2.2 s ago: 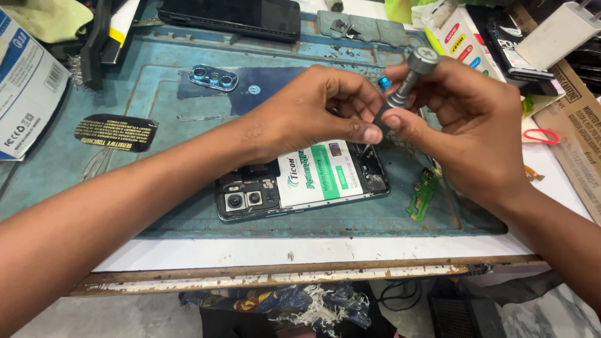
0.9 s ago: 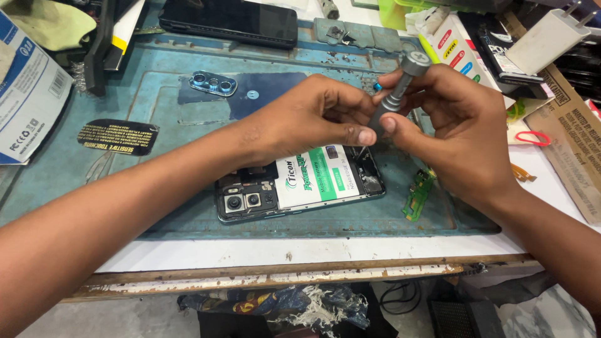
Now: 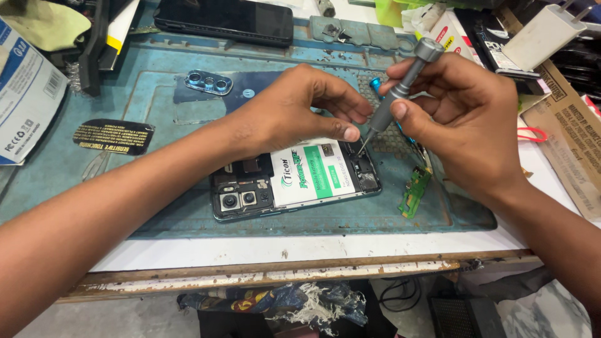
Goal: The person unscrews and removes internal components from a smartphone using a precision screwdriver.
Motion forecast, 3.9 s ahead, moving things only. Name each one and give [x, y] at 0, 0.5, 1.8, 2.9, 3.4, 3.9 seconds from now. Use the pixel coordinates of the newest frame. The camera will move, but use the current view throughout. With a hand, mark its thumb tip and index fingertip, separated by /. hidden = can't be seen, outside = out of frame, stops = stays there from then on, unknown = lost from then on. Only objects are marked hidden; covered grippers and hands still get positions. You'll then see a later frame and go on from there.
gray precision screwdriver: [395, 96] [428, 76] [435, 152] [452, 170] [470, 158] [504, 157]
left hand: [356, 139]/[371, 114] [349, 123]/[356, 115] [357, 136]/[356, 124] [369, 150]/[371, 131] [389, 164]/[400, 142] [409, 157]/[412, 149]
right hand: [396, 106]/[396, 72] [424, 87]/[432, 55] [417, 163]/[427, 137] [441, 178]/[457, 158] [460, 166]/[477, 148] [490, 167]/[515, 147]

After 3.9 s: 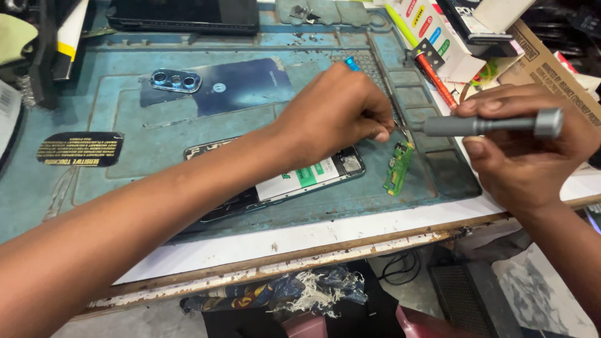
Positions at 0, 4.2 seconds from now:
left hand: [385, 135]/[387, 126] [284, 193]/[293, 107]

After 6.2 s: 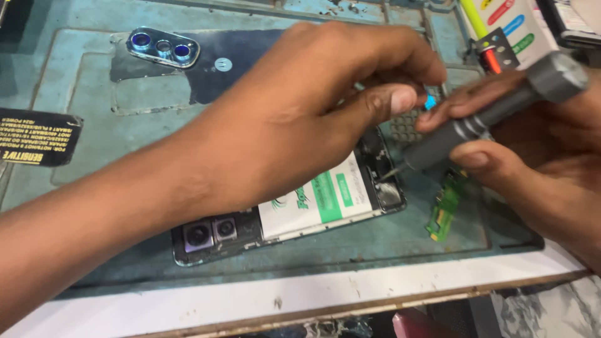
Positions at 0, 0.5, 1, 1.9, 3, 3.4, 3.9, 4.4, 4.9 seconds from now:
gray precision screwdriver: [472, 127] [466, 140] [466, 147] [460, 127] [466, 135] [464, 130] [472, 138] [469, 138] [470, 130]
left hand: [424, 112]/[439, 79] [421, 167]/[448, 141] [428, 189]/[451, 141] [428, 193]/[406, 147] [431, 187]/[432, 154] [434, 191]/[433, 157] [433, 193]/[441, 156] [434, 188]/[427, 151] [436, 178]/[432, 138]
right hand: [461, 152]/[463, 112] [458, 164]/[454, 113] [468, 163]/[460, 127] [438, 157]/[488, 81] [456, 161]/[473, 103] [450, 166]/[472, 99] [443, 167]/[456, 110] [450, 166]/[464, 107] [460, 156]/[465, 90]

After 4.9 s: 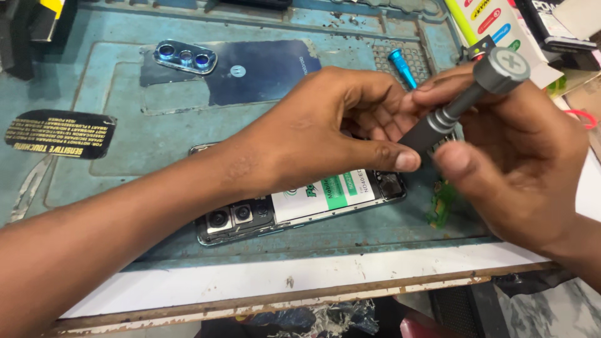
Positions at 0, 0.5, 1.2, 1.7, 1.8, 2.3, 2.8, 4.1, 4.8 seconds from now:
left hand: [416, 162]/[413, 130] [413, 164]/[420, 134] [415, 160]/[405, 144] [421, 173]/[412, 139] [420, 178]/[404, 141] [420, 170]/[419, 138] [417, 157]/[426, 128] [408, 163]/[392, 129] [414, 173]/[401, 140]
right hand: [436, 143]/[436, 87] [434, 137]/[434, 86] [429, 139]/[429, 95] [438, 142]/[455, 92] [432, 149]/[447, 96] [432, 146]/[427, 102] [436, 142]/[432, 73] [420, 136]/[422, 82] [422, 141]/[424, 88]

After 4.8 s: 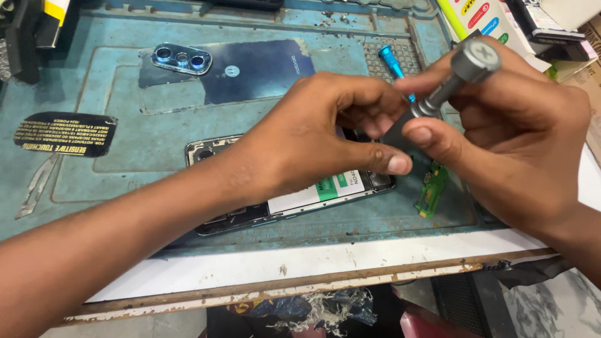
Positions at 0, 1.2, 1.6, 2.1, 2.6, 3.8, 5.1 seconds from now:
left hand: [403, 167]/[391, 134] [402, 141]/[409, 115] [414, 151]/[395, 120] [412, 152]/[413, 121] [409, 152]/[408, 125] [407, 147]/[408, 116] [403, 167]/[383, 144]
right hand: [410, 134]/[409, 83] [422, 124]/[422, 61] [426, 123]/[419, 84] [422, 125]/[421, 79] [418, 130]/[414, 76] [423, 132]/[429, 70] [410, 136]/[413, 84]

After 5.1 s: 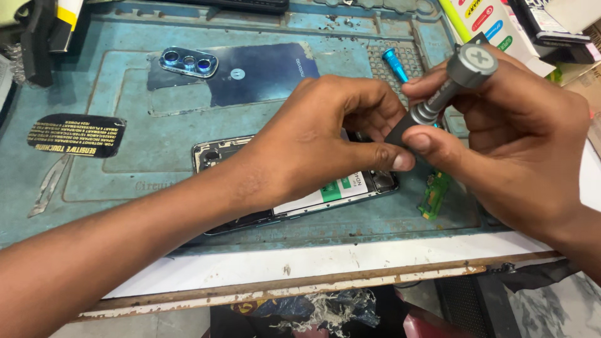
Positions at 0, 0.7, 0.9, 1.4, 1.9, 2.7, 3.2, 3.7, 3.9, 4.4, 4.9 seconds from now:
left hand: [406, 168]/[387, 145] [409, 159]/[395, 134] [407, 157]/[401, 132] [411, 152]/[408, 132] [414, 162]/[402, 130] [408, 162]/[392, 139] [407, 152]/[390, 145] [410, 151]/[400, 133] [412, 163]/[406, 128] [413, 161]/[395, 127] [410, 161]/[400, 149]
right hand: [413, 137]/[417, 85] [424, 130]/[420, 78] [422, 131]/[417, 81] [420, 131]/[412, 81] [417, 129]/[428, 62] [412, 138]/[417, 78] [429, 124]/[441, 66] [426, 137]/[427, 86] [414, 137]/[417, 89] [416, 133]/[408, 85] [422, 138]/[412, 56]

